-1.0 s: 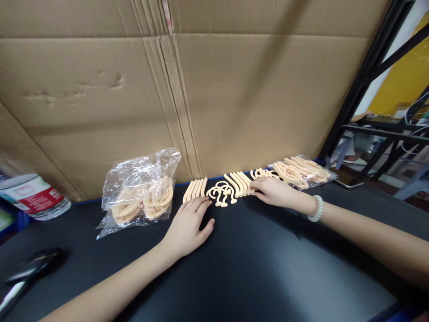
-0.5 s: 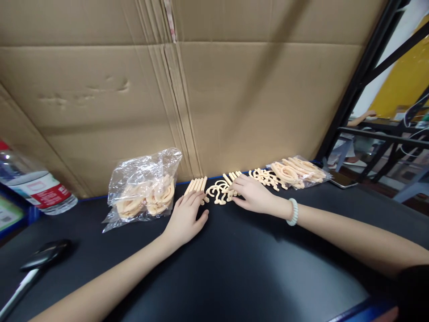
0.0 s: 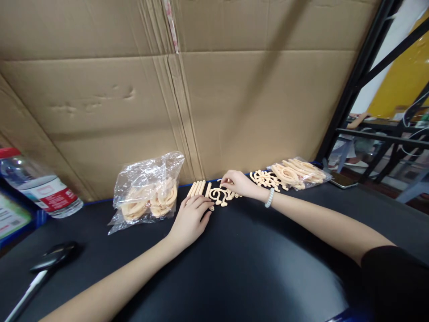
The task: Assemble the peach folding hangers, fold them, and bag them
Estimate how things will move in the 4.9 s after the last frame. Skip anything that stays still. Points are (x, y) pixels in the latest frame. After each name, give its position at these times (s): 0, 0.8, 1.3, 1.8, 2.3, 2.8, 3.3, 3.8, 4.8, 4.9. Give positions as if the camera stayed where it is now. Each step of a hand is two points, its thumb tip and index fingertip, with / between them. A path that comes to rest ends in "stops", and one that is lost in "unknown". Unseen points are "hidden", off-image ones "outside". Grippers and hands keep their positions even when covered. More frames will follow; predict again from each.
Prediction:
peach hanger arm: (202, 188) (202, 188) (206, 187) (192, 191) (196, 201) (198, 210) (200, 213) stops
peach hanger hook: (225, 189) (223, 185) (226, 180) (224, 201) (230, 194) (230, 195) (229, 199) stops
left hand: (209, 210)/(215, 206) (208, 209)/(216, 210) (211, 207)/(216, 207) (205, 204)/(193, 191) (212, 206)/(207, 204) (217, 213)/(211, 213) (221, 215)/(213, 216) (221, 216)/(213, 217) stops
right hand: (224, 183)/(222, 185) (226, 193)/(225, 196) (232, 175)/(229, 176) (220, 223)/(216, 201) (222, 203)/(226, 200) (226, 205)/(226, 207) (223, 206)/(224, 211) (225, 210)/(227, 210) (222, 214)/(227, 214) (222, 215)/(227, 213)

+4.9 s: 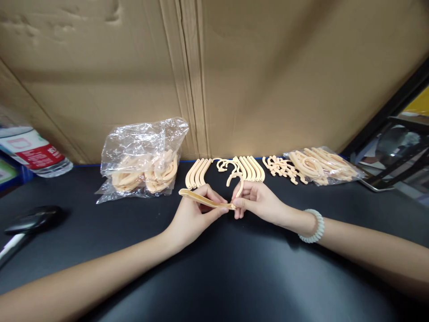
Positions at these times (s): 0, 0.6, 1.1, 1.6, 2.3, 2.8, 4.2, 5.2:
peach hanger arm: (203, 199) (202, 190) (201, 185) (200, 184) (194, 189) (193, 190) (192, 199) (194, 200)
peach hanger hook: (240, 188) (242, 187) (219, 181) (220, 178) (228, 180) (233, 180) (217, 200) (219, 198)
peach hanger arm: (241, 166) (241, 166) (241, 166) (240, 165) (230, 171) (231, 166) (249, 184) (253, 190)
left hand: (229, 208)/(219, 207) (226, 201)/(213, 196) (228, 200)/(220, 198) (226, 196)/(220, 194) (227, 199)/(222, 199) (225, 201)/(225, 195) (230, 209)/(224, 207) (232, 214)/(228, 211)
right hand: (229, 203)/(235, 202) (229, 201)/(237, 202) (244, 179)/(241, 180) (243, 181)/(238, 184) (245, 184)/(241, 182) (237, 192)/(240, 189) (231, 204)/(229, 194) (229, 213)/(232, 207)

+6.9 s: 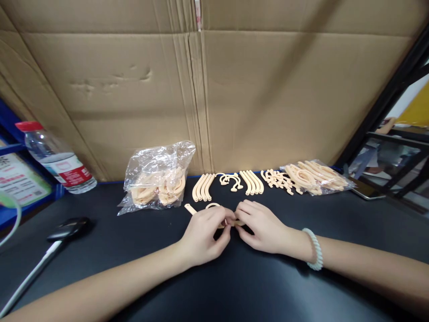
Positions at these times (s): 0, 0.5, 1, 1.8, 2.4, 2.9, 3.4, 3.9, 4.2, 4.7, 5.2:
peach hanger arm: (200, 216) (212, 214) (214, 210) (217, 208) (217, 206) (223, 209) stops
peach hanger hook: (214, 205) (232, 195) (232, 191) stops
peach hanger arm: (240, 223) (253, 209) (256, 204) (264, 209) (264, 209) (269, 219) (273, 217) stops
peach hanger arm: (196, 186) (196, 186) (196, 186) (196, 186) (196, 186) (196, 186) (202, 188) (206, 189) (208, 183) (227, 199) (218, 194)
peach hanger hook: hidden hidden hidden hidden hidden hidden (240, 180) (240, 180) (240, 180) (231, 174) (245, 155)
left hand: (226, 226)/(235, 223) (232, 233)/(240, 232) (231, 230)/(237, 224) (231, 229)/(238, 224) (229, 227)/(236, 225) (210, 199)/(218, 194) (195, 196)/(196, 203) (195, 193)/(199, 199) (197, 193)/(213, 190) (230, 212)/(234, 212) (226, 208)/(206, 201)
right hand: (239, 225)/(237, 227) (256, 214)/(255, 215) (257, 209)/(256, 210) (257, 209)/(258, 209) (255, 209)/(257, 209) (256, 211)/(258, 209) (254, 211)/(260, 211) (255, 208)/(260, 212) (251, 182)/(248, 184) (228, 177)/(227, 171) (241, 169)/(242, 170)

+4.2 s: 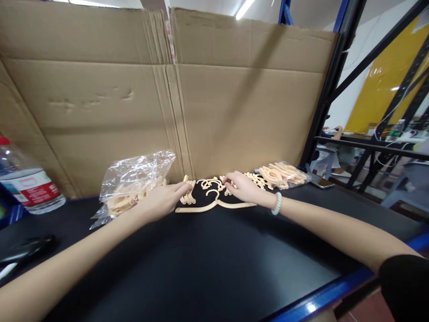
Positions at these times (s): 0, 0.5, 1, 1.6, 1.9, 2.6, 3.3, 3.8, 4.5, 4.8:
peach hanger arm: (185, 183) (199, 191) (191, 187) (184, 202) (182, 207) (186, 213) (187, 214) (185, 202) (181, 205) (175, 206)
peach hanger hook: (217, 181) (211, 179) (220, 159) (222, 194) (219, 190) (214, 199) (215, 198) (218, 195) (198, 196) (199, 195)
left hand: (177, 195)/(192, 192) (205, 205)/(210, 206) (200, 202)/(183, 199) (204, 212)/(199, 212) (206, 212)/(199, 214) (206, 217)/(202, 220) (206, 219)/(203, 222) (206, 213)/(195, 212) (208, 211)/(205, 213) (207, 211)/(204, 212)
right hand: (227, 181)/(224, 184) (209, 182)/(208, 177) (218, 172)/(219, 172) (209, 209)/(212, 209) (211, 203)/(211, 208) (208, 210)/(211, 213) (208, 210)/(213, 213) (207, 213)/(213, 213) (210, 206)/(212, 205) (225, 171)/(227, 172)

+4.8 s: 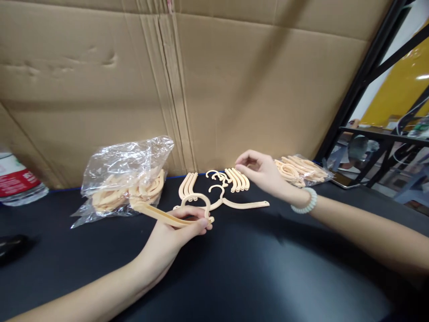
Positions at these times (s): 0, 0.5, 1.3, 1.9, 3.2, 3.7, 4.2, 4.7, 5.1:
peach hanger hook: (202, 198) (204, 191) (203, 193) (202, 204) (203, 215) (203, 210) (206, 202) (205, 196) (187, 215)
peach hanger arm: (232, 179) (232, 177) (208, 187) (232, 193) (228, 199) (237, 207) (235, 205) (236, 201) (221, 223)
left hand: (212, 220)/(208, 219) (210, 217)/(205, 215) (209, 220)/(205, 216) (212, 224)/(208, 220) (213, 234)/(211, 231) (211, 231)/(207, 229) (212, 226)/(206, 225) (209, 218)/(205, 214) (190, 206)/(178, 197)
right hand: (236, 167)/(238, 167) (232, 187)/(229, 190) (222, 213)/(221, 201) (219, 213)/(220, 210) (215, 224)/(214, 222) (215, 233)/(214, 225) (212, 232)/(213, 228) (213, 222)/(219, 219) (237, 209)/(232, 203)

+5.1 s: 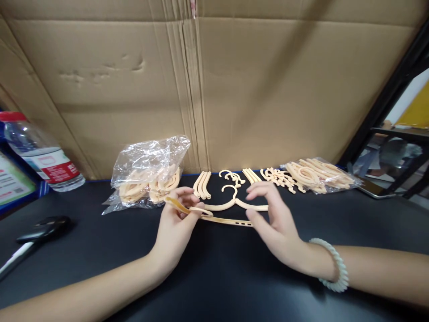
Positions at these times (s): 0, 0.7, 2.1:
peach hanger arm: (182, 208) (181, 209) (212, 217)
peach hanger hook: (202, 211) (222, 184) (226, 191)
peach hanger arm: (235, 223) (240, 214) (251, 210)
left hand: (206, 203)/(194, 193) (210, 202)/(194, 193) (212, 218)/(218, 215)
right hand: (252, 210)/(248, 203) (246, 218)/(239, 218) (256, 212)/(248, 210)

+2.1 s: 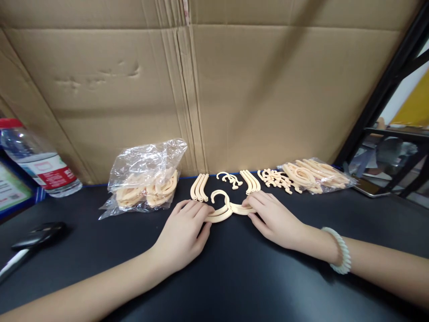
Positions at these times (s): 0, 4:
left hand: (208, 221)/(215, 218) (205, 214)/(209, 206)

